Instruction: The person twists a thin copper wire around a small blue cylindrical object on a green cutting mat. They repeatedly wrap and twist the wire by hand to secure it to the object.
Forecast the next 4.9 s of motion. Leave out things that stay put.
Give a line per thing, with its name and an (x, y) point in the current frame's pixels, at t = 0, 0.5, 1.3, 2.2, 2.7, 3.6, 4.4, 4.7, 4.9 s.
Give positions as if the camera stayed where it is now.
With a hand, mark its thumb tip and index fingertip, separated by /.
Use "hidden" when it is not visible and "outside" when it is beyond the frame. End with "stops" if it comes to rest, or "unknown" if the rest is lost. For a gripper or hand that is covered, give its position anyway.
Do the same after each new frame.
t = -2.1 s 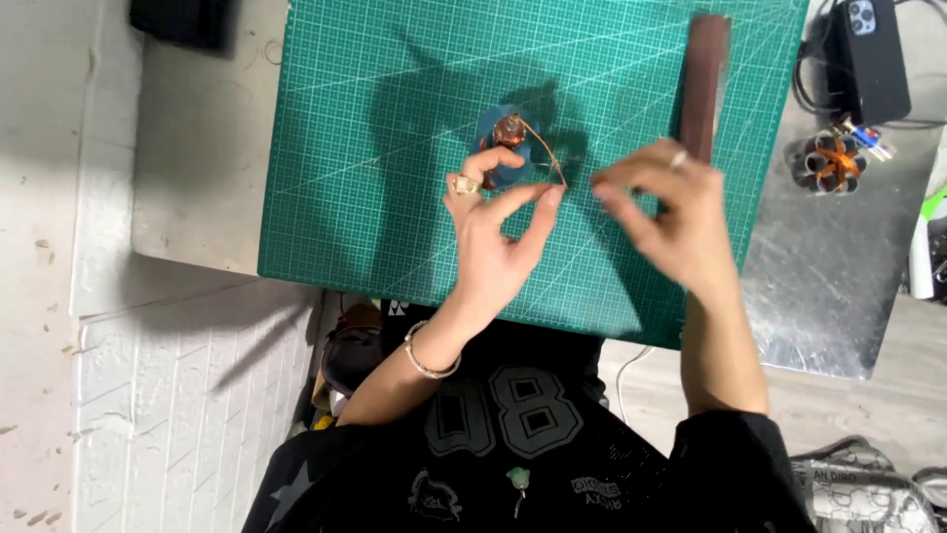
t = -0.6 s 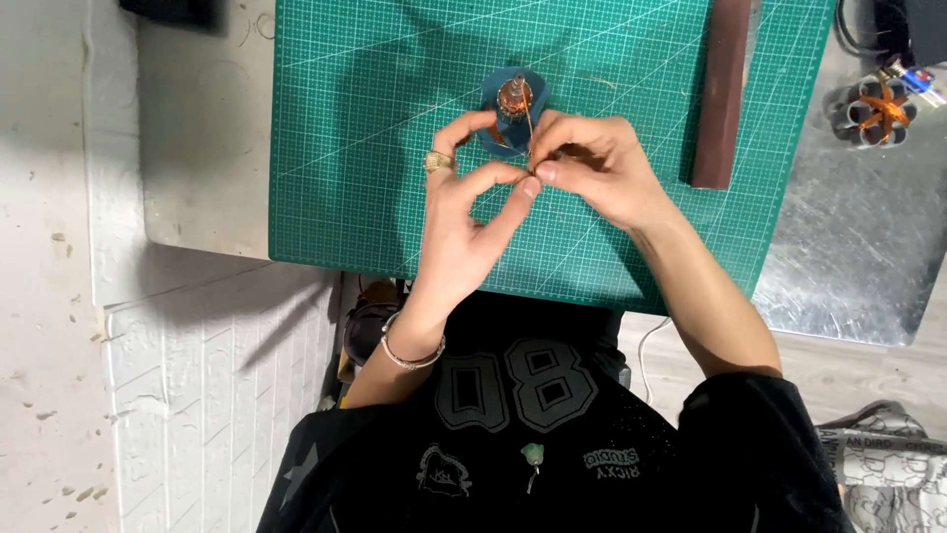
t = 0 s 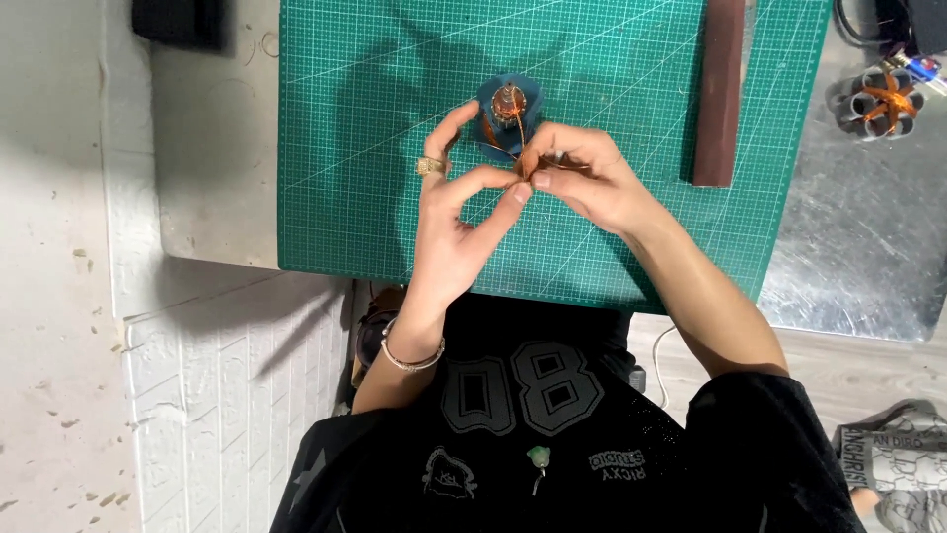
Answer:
thin copper wire: (527, 172) (528, 171) (524, 172) (521, 172) (522, 174) (570, 187) (593, 221) (540, 225) (534, 221)
left hand: (525, 190)/(526, 193) (525, 192)/(524, 196) (504, 177)/(508, 179) (505, 181)/(522, 179) (502, 186)/(518, 182) (496, 185)/(509, 162) (568, 207)/(565, 207) (498, 215)/(505, 217) (384, 264)/(389, 268)
right hand: (532, 178)/(523, 179) (542, 172)/(534, 178) (531, 185)/(526, 182) (543, 184)/(531, 173) (530, 171)/(527, 173) (570, 191)/(574, 194) (606, 228)/(617, 228) (550, 232)/(553, 229) (491, 214)/(471, 181)

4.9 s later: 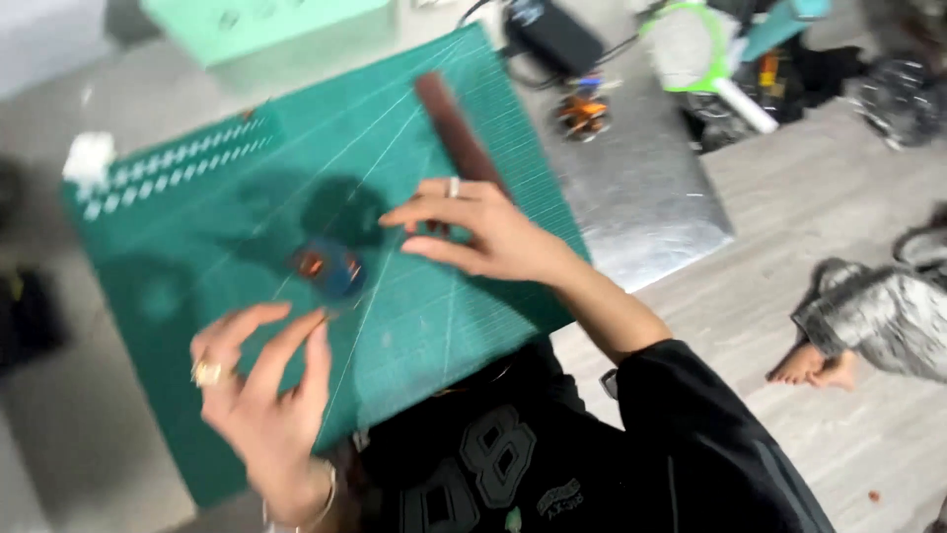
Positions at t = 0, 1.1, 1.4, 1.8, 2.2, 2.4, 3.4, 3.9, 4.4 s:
thin copper wire: (445, 251) (423, 237) (493, 199) (535, 194) (530, 208) (518, 204) (513, 244) (505, 233) (501, 219)
left hand: (313, 313)/(318, 317) (412, 281)/(399, 265) (476, 225)/(467, 211) (529, 200)/(529, 197) (508, 204)/(513, 195) (495, 202)/(508, 190) (501, 237)/(517, 239) (481, 229)/(488, 222) (455, 220)/(466, 220)
right hand: (406, 250)/(381, 223) (428, 245)/(427, 246) (495, 206)/(491, 214) (539, 191)/(534, 215) (540, 208)/(530, 228) (532, 216)/(528, 228) (532, 277)/(542, 250) (530, 241)/(525, 239) (542, 211)/(537, 214)

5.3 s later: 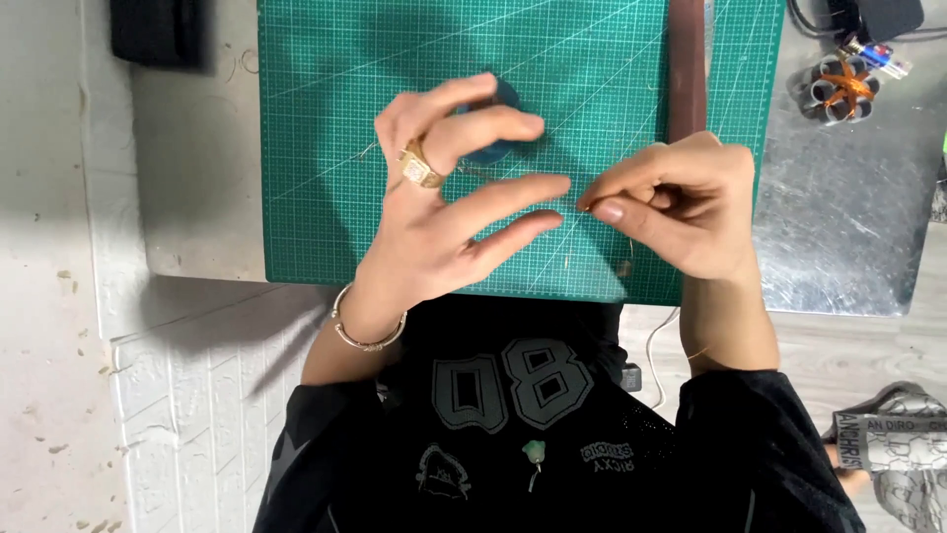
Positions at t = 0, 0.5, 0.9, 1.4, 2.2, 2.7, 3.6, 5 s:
thin copper wire: (582, 209) (558, 238) (569, 252) (576, 238) (561, 168) (565, 173) (559, 185) (564, 193)
left hand: (568, 211)/(561, 187) (557, 219)/(556, 213) (553, 226)/(560, 227) (546, 216)/(552, 220) (538, 162)/(540, 154) (551, 191)/(555, 165) (541, 187)/(539, 188) (559, 203)/(558, 185)
right hand: (593, 201)/(587, 196) (568, 261)/(569, 243) (585, 264)/(580, 252) (588, 228)/(583, 230) (581, 180)/(594, 172) (570, 189)/(575, 176) (581, 175)/(591, 160) (581, 190)/(579, 185)

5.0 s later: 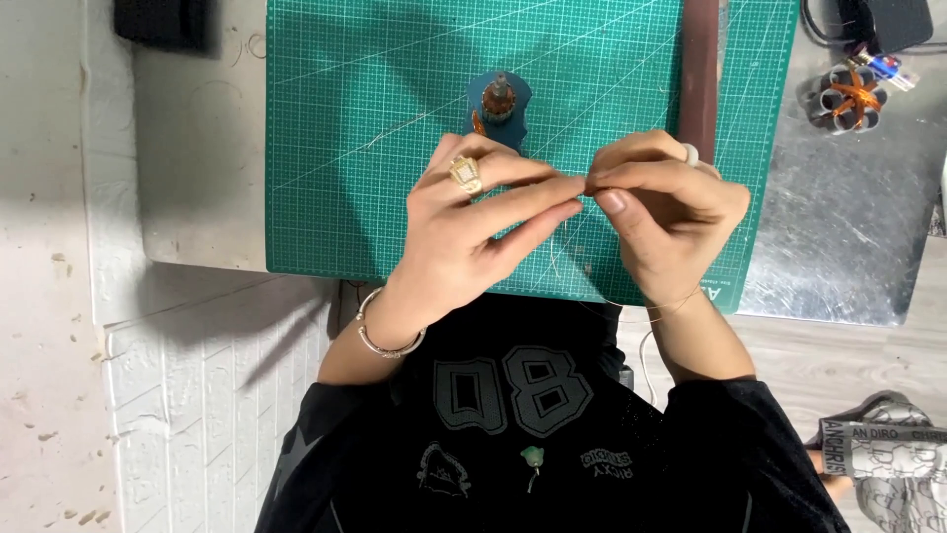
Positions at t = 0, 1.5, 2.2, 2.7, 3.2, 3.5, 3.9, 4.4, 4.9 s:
thin copper wire: (584, 190) (554, 194) (558, 196) (531, 204) (559, 187) (605, 125) (634, 59) outside outside
left hand: (578, 200)/(580, 181) (545, 186)/(548, 187) (549, 190)/(554, 191) (513, 189)/(519, 192) (547, 187)/(542, 185) (597, 129)/(588, 122) (627, 47)/(624, 50) outside outside
right hand: (601, 187)/(598, 182) (558, 195)/(542, 192) (563, 199)/(549, 201) (650, 144)/(618, 142) (565, 202)/(575, 176) (608, 133)/(608, 113) (629, 76)/(632, 54) outside (634, 20)/(624, 11)

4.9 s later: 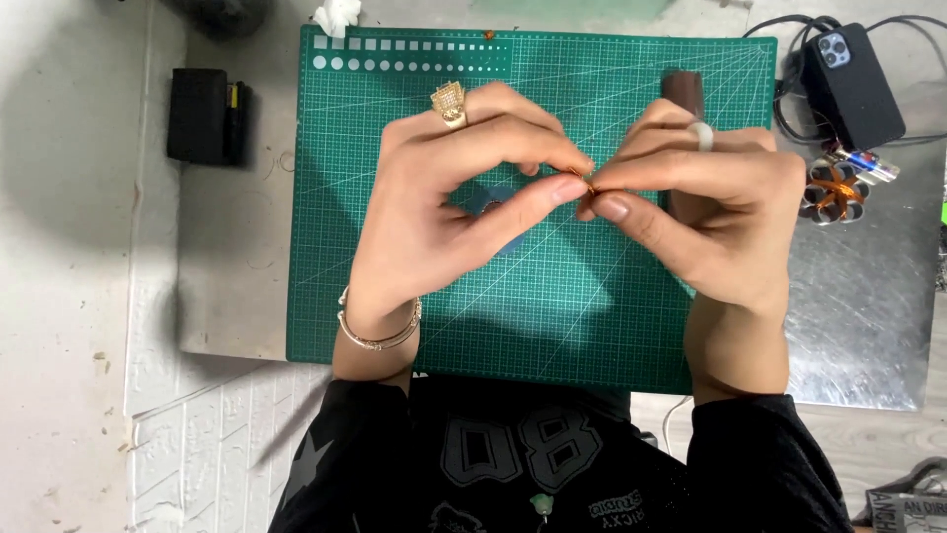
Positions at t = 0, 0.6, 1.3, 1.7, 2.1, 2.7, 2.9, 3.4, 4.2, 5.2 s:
thin copper wire: (589, 185) (579, 158) (583, 150) (593, 140) (585, 155) (572, 185) (572, 185) (555, 155) (475, 138) (504, 120)
blue stand with copper-wound rotor: (496, 212) (496, 212) (496, 212) (496, 212) (496, 212) (496, 212) (496, 212) (496, 212) (507, 202) (539, 181)
left hand: (584, 178)/(584, 171) (553, 134)/(554, 149) (553, 144)/(565, 145) (577, 167)/(580, 145) (582, 156)/(578, 149) (558, 189)/(569, 174) (559, 183)/(561, 174) (546, 155)/(553, 147) (459, 109)/(469, 100) (485, 105)/(486, 102)
right hand: (592, 197)/(585, 187) (583, 170)/(596, 146) (604, 161)/(590, 147) (614, 147)/(599, 139) (597, 166)/(580, 162) (579, 186)/(559, 197) (551, 202)/(551, 188) (578, 179)/(552, 152) (515, 227)/(514, 202) (542, 201)/(543, 182)

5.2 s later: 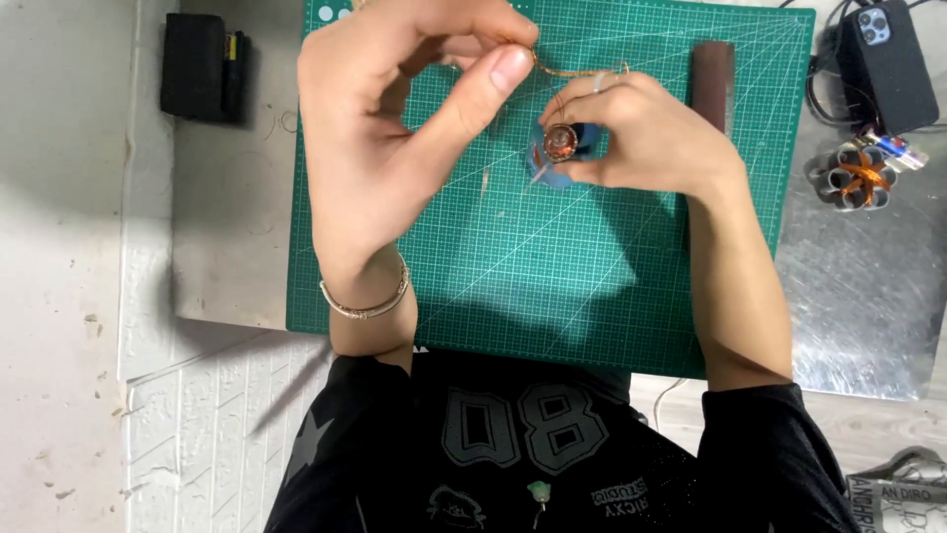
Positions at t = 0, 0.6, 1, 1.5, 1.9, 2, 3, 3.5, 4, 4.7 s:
thin copper wire: (542, 67) (570, 81) (607, 107) (607, 99) (611, 95) (613, 93) (610, 99) (624, 97) (657, 79) (660, 79)
left hand: (522, 48)/(522, 45) (553, 57)/(561, 53) (602, 87)/(613, 87) (622, 118)/(607, 96) (605, 88)/(604, 90) (600, 83)/(598, 94) (602, 107)/(590, 114) (590, 99)/(581, 108) (615, 64)/(645, 41) (628, 74)/(629, 75)
right hand: (558, 173)/(560, 152) (673, 44)/(648, 40) (605, 133)/(600, 112) (612, 115)/(611, 107) (627, 101)/(613, 91) (631, 97)/(613, 91) (600, 111)/(606, 112) (630, 106)/(631, 102) (651, 93)/(652, 101) (654, 87)/(653, 101)

